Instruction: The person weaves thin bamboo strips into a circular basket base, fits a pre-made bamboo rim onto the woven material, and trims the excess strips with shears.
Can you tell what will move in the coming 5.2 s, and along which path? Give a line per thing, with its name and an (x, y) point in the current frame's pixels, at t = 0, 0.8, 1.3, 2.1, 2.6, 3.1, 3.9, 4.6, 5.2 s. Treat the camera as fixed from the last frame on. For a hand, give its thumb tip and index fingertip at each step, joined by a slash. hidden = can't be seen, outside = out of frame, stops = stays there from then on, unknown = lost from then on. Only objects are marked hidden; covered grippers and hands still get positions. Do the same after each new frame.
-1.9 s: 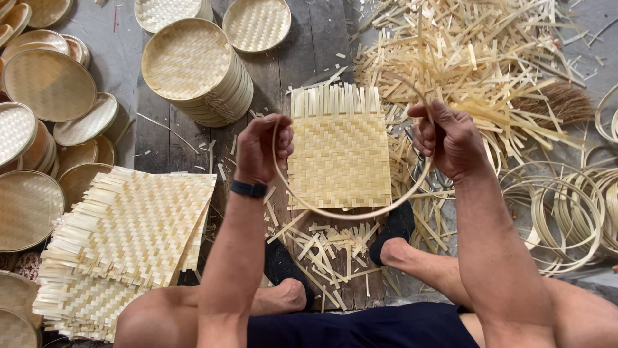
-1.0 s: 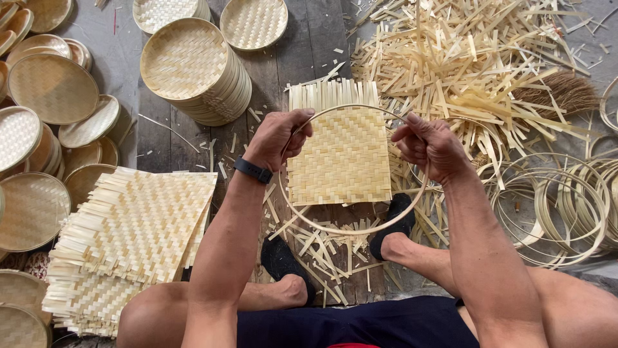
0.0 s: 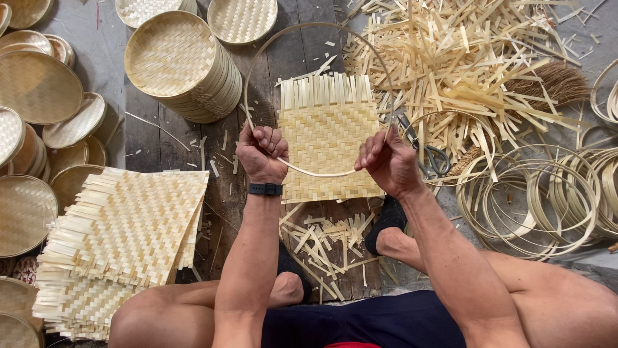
bamboo rim hoop: (319, 100) (345, 154) (349, 173) (343, 179) (367, 220) (362, 205) (338, 159) (328, 145) (329, 149)
left hand: (246, 120)/(256, 137) (272, 132)/(283, 147) (282, 138)/(297, 152) (292, 141)/(305, 149) (307, 131)/(319, 177) (309, 136)/(329, 158) (267, 125)/(278, 141) (279, 142)/(278, 144) (286, 157)/(284, 152)
right hand: (394, 124)/(378, 150) (405, 112)/(388, 128) (399, 115)/(408, 137) (375, 126)/(382, 111) (329, 169)/(336, 166) (328, 159)/(342, 143) (403, 111)/(390, 133) (373, 139)/(377, 133) (369, 152)/(372, 146)

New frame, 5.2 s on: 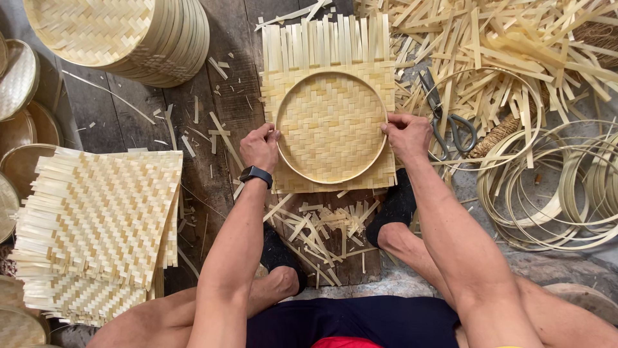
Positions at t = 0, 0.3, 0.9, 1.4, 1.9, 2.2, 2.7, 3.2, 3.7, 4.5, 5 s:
bamboo rim hoop: (482, 118) (482, 118) (482, 118) (482, 118) (482, 118) (482, 118) (482, 118) (482, 118) (482, 118) (470, 131) outside
left hand: (276, 132)/(273, 126) (277, 133)/(269, 127) (278, 134)/(274, 131) (277, 129)/(271, 129) (275, 133)/(263, 123) (320, 76)/(322, 70) (319, 72)/(317, 72) (320, 71)/(314, 83) (314, 64)/(307, 77) (315, 95)/(296, 78) (315, 111)/(287, 92)
right hand: (384, 125)/(390, 115) (384, 127)/(388, 119) (385, 128)/(389, 120) (385, 124)/(390, 116) (338, 158)/(355, 119) (304, 184)/(301, 147) (303, 176)/(302, 144) (332, 67)/(335, 64) (360, 71)/(362, 95) (428, 168)/(431, 164) (595, 203)/(588, 191)

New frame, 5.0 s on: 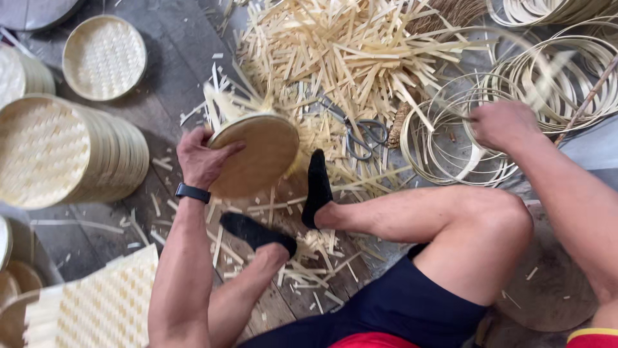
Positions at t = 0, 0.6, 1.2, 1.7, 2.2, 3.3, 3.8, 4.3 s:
bamboo rim hoop: (251, 155) (272, 186) (268, 175) (279, 176) (278, 176) (284, 174) (286, 178) (282, 175)
woven bamboo mat: (250, 152) (271, 186) (267, 171) (279, 173) (278, 174) (281, 173) (282, 175) (278, 170)
round wooden mold with block handle: hidden (271, 185) (268, 173) (279, 174) (278, 175) (284, 174) (286, 177) (281, 173)
large metal shears: (354, 129) (354, 129) (372, 150) (370, 157) (333, 152) (336, 150) (328, 146) (331, 146)
left hand: (242, 145)/(217, 141) (261, 227)/(259, 223) (295, 190)/(249, 153) (305, 194)/(266, 155) (306, 173)/(262, 157) (308, 196)/(291, 153) (302, 205)/(301, 160) (308, 169)/(259, 156)
right hand: (480, 127)/(473, 122) (383, 181)/(384, 174) (379, 171)/(379, 167) (368, 167)/(386, 166) (340, 155)/(351, 149) (341, 148)/(353, 142) (339, 149)/(350, 138) (350, 142)/(354, 141)

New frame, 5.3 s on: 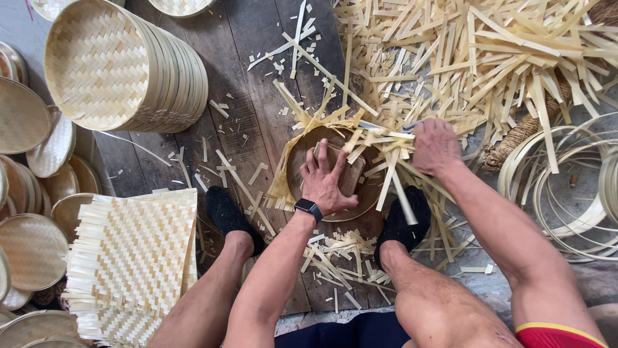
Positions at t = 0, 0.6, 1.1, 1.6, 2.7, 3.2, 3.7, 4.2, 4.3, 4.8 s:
large metal shears: (401, 138) (381, 137) (382, 136) (385, 141) (388, 143) (379, 140) (374, 140) (452, 153) (450, 180) (483, 57)
left hand: (353, 200)/(346, 148) (341, 207)/(355, 158) (361, 181)/(332, 140) (355, 197)/(351, 149) (363, 191)/(338, 145) (354, 205)/(350, 154) (340, 215)/(356, 169) (340, 215)/(357, 172) (341, 213)/(356, 172) (342, 207)/(356, 172)
right hand: (424, 144)/(425, 139) (399, 137)/(407, 133) (405, 131)/(407, 129) (396, 126)/(407, 130) (401, 139)/(413, 139) (399, 141)/(414, 140) (391, 155)/(385, 121) (435, 161)/(456, 171) (440, 195)/(464, 199) (473, 63)/(506, 75)

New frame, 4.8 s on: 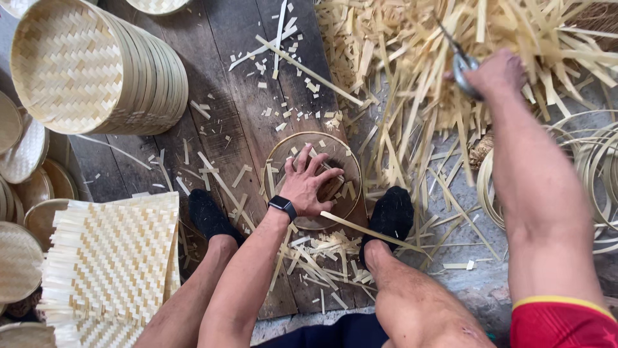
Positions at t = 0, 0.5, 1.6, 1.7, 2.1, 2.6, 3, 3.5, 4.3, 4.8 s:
bamboo rim hoop: (314, 181) (318, 179) (320, 185) (321, 186) (320, 183) (321, 186) (319, 181) (322, 165) (316, 163) (306, 143)
round wooden mold with block handle: (314, 181) (318, 183) (318, 188) (319, 188) (319, 185) (319, 188) (317, 182) (320, 166) (319, 166) (314, 159)
large metal shears: (461, 61) (418, 121) stops
left hand: (327, 209)/(340, 175) (329, 134)/(321, 131) (276, 174)/(273, 171) (277, 174)/(274, 171) (281, 152)/(279, 146) (287, 150)/(283, 144) (281, 201)/(281, 207) (302, 207)/(297, 208) (288, 185)/(284, 189) (285, 164)/(275, 138)
right hand: (452, 67)/(483, 79) (368, 165)/(371, 155) (423, 119)/(448, 109) (385, 165)/(400, 145) (365, 185)/(367, 177) (365, 188)/(367, 179) (363, 185)/(364, 181) (365, 180)/(367, 177) (336, 203)/(313, 135) (305, 193)/(330, 127)

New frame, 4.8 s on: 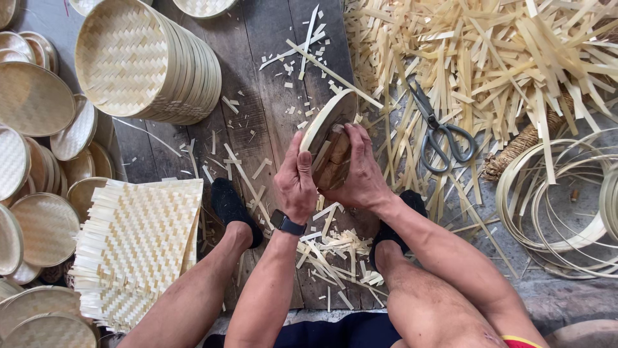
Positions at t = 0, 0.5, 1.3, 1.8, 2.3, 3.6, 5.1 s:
bamboo rim hoop: (326, 138) (285, 146) (316, 162) (321, 161) (241, 84) (92, 67) (100, 86)
woven bamboo mat: hidden (285, 146) (316, 162) (321, 161) (241, 84) (92, 67) (100, 86)
round wooden mold with block handle: (333, 153) (372, 170) (359, 206) (359, 206) (359, 206) (359, 206) hidden
woven bamboo mat: (140, 238) (140, 238) (140, 238) (140, 238) (140, 238) (140, 238) (342, 177)
left hand: (305, 155)/(298, 131) (242, 140)/(255, 131) (263, 139)/(272, 138) (370, 196)/(364, 169) (230, 143)/(238, 130) (125, 128)/(129, 108) (333, 245)/(336, 225)
right hand: (321, 188)/(351, 125) (379, 204)/(402, 135) (399, 190)/(395, 185) (391, 198)/(390, 194) (392, 197)/(392, 195) (393, 198)/(393, 194) (410, 173)/(393, 172)

